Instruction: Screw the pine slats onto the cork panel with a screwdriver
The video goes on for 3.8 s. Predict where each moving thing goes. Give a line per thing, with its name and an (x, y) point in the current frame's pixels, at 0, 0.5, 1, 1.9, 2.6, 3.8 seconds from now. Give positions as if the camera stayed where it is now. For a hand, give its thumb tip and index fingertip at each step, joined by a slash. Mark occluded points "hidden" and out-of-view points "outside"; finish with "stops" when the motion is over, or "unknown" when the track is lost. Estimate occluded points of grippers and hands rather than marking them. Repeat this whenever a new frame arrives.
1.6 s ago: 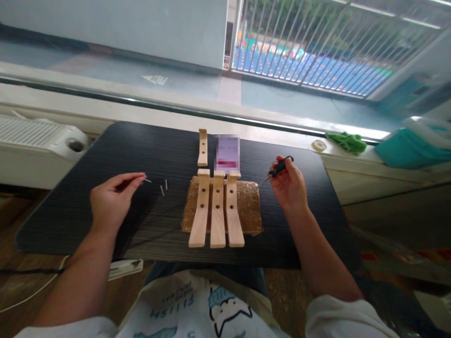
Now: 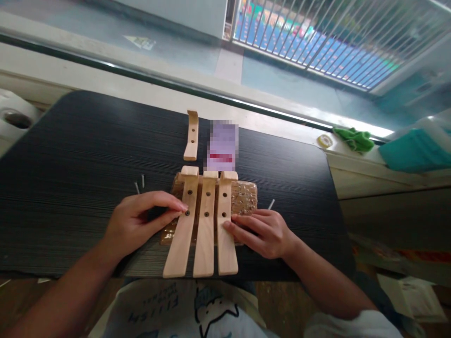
small silver screw: (186, 211) (186, 211) (186, 211) (187, 210) (207, 208) (207, 211)
left hand: (178, 210)/(182, 212) (181, 206)/(184, 208) (180, 207)/(182, 207) (178, 208)/(183, 210) (199, 206)/(205, 204) (206, 209)/(207, 207)

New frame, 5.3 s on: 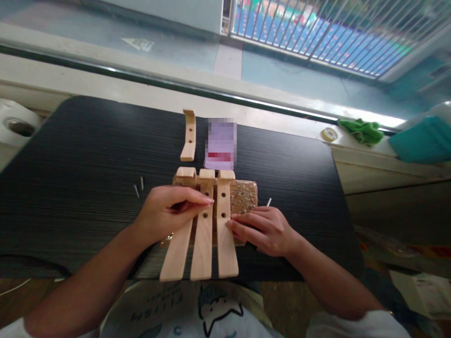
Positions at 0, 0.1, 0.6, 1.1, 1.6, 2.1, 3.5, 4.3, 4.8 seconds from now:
black-handled screwdriver: (268, 204) (268, 204) (268, 204) (268, 204) (286, 219) (288, 199) (251, 201) (250, 202) (247, 200)
small silver screw: (212, 205) (216, 207) (219, 209) (223, 212) (226, 214) (224, 213) stops
left hand: (207, 202)/(210, 204) (211, 206)/(215, 206) (221, 213)/(225, 218) (225, 215)/(226, 220) (221, 214)/(222, 214) stops
right hand: (235, 231)/(229, 224) (237, 232)/(230, 224) (237, 232)/(229, 224) (237, 233)/(229, 225) (269, 219)/(260, 220) (306, 202)/(292, 200) (233, 208)/(242, 209) (232, 207)/(238, 206) (229, 204)/(235, 202)

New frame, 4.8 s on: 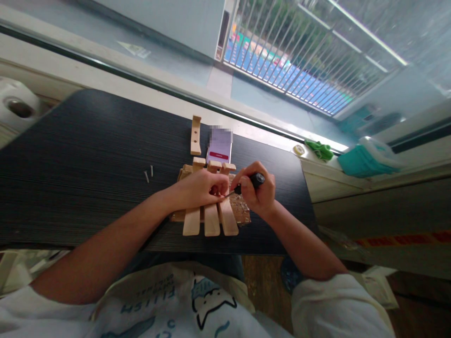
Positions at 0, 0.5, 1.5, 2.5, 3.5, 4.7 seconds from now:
right hand: (236, 179)/(239, 180) (237, 176)/(243, 179) (234, 176)/(241, 178) (252, 182)/(244, 165) (242, 182)/(248, 165) (251, 186)/(245, 174)

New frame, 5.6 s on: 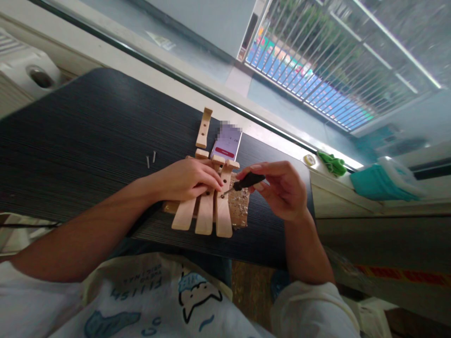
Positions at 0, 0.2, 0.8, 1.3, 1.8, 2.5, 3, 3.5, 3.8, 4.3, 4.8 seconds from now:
right hand: (254, 186)/(252, 172) (255, 183)/(250, 166) (252, 185)/(246, 167) (250, 183)/(252, 161) (247, 182)/(252, 161) (244, 184)/(245, 169) (251, 186)/(247, 167) (249, 187)/(247, 170) (246, 189)/(247, 170) (244, 189)/(247, 166) (240, 190)/(247, 167)

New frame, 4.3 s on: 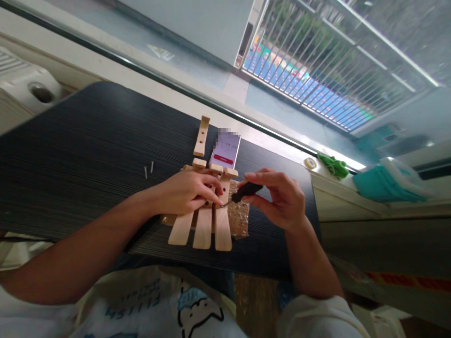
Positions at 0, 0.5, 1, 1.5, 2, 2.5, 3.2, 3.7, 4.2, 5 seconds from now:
right hand: (243, 201)/(245, 177) (239, 202)/(244, 180) (238, 200)/(247, 179) (237, 196)/(249, 174) (250, 199)/(249, 187) (252, 200)/(243, 185) (245, 201)/(245, 184) (241, 198)/(248, 184) (240, 202)/(250, 185) (251, 197)/(242, 180)

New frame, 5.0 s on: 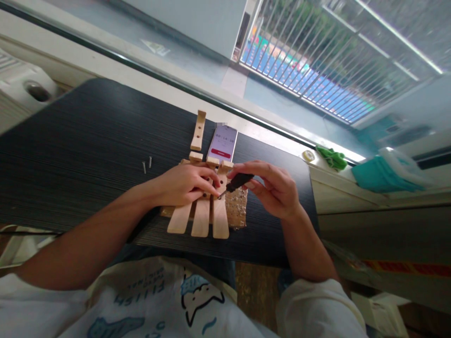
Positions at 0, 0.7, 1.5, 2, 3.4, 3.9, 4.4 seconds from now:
right hand: (245, 185)/(235, 168) (245, 186)/(234, 172) (241, 187)/(239, 168) (237, 186)/(242, 168) (238, 189)/(247, 173) (245, 184)/(241, 171) (251, 182)/(238, 172)

